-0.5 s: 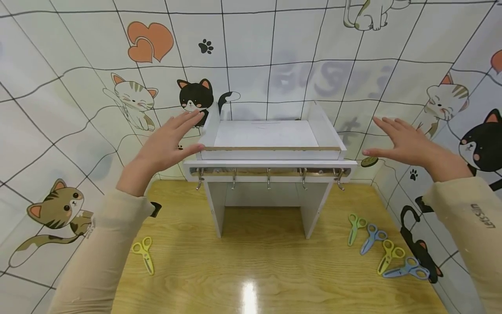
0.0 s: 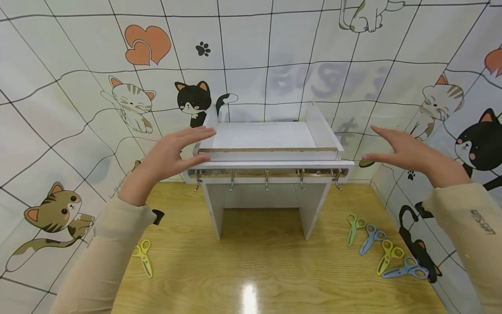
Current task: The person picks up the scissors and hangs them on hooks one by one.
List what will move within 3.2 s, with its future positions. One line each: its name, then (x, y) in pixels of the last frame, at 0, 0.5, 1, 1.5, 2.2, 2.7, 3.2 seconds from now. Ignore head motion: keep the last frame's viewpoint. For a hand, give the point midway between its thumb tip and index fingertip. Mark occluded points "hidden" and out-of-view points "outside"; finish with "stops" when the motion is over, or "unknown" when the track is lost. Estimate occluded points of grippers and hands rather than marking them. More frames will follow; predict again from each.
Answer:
right hand: (371, 141) (370, 146) (371, 152) (371, 165) (375, 187) (388, 205) (400, 224)

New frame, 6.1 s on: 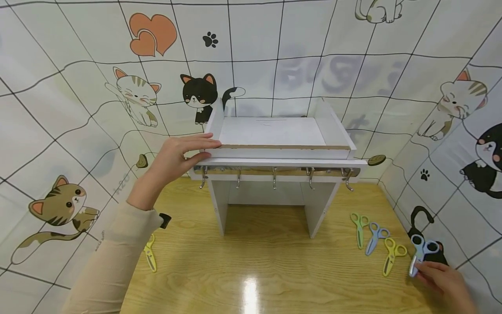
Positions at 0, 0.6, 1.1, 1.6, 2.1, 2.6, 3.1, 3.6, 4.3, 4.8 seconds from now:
blue scissors: (420, 253) (410, 227) (401, 201) (387, 199) (361, 206) (349, 208) (346, 208) (343, 204) (339, 198) (339, 198)

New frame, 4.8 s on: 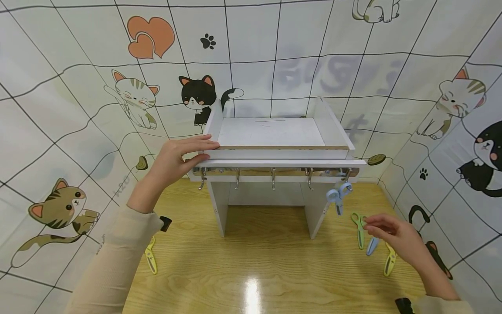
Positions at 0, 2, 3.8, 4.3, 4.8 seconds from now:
yellow scissors: (391, 257) (391, 257) (395, 257) (392, 255) (395, 240)
right hand: (371, 225) (399, 254) (391, 267) (394, 268) unknown

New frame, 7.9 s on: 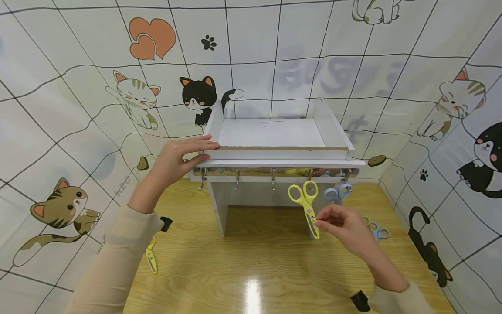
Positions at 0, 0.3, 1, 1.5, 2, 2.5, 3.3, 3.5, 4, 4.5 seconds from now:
right hand: (319, 223) (316, 223) (319, 228) (334, 235) (356, 230) (380, 226) (384, 240) (381, 245) (378, 246) (378, 250)

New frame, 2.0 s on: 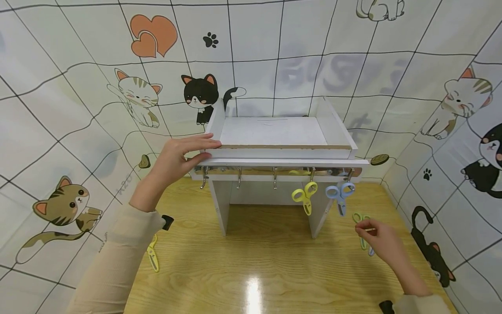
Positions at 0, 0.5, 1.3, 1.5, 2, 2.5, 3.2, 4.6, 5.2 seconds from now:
blue scissors: (372, 251) (372, 251) (372, 251) (372, 251) (372, 251) (379, 237) (378, 238) (392, 196) (401, 182)
right hand: (359, 229) (383, 226) (387, 240) (384, 244) (380, 246) (380, 250) (380, 248) (394, 208) (403, 198)

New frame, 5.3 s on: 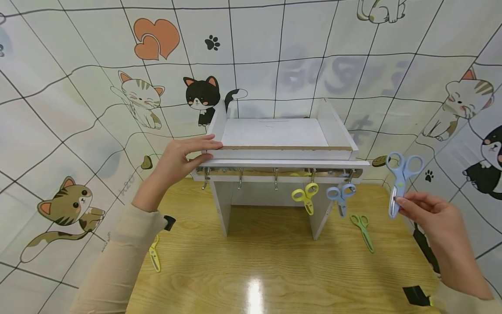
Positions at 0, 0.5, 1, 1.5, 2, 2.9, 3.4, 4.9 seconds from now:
blue scissors: (401, 181) (379, 184) (333, 190) (289, 201) (275, 208) (272, 196) stops
right hand: (405, 199) (382, 204) (341, 208) (300, 219) (287, 223) (296, 230) (323, 234) (377, 229)

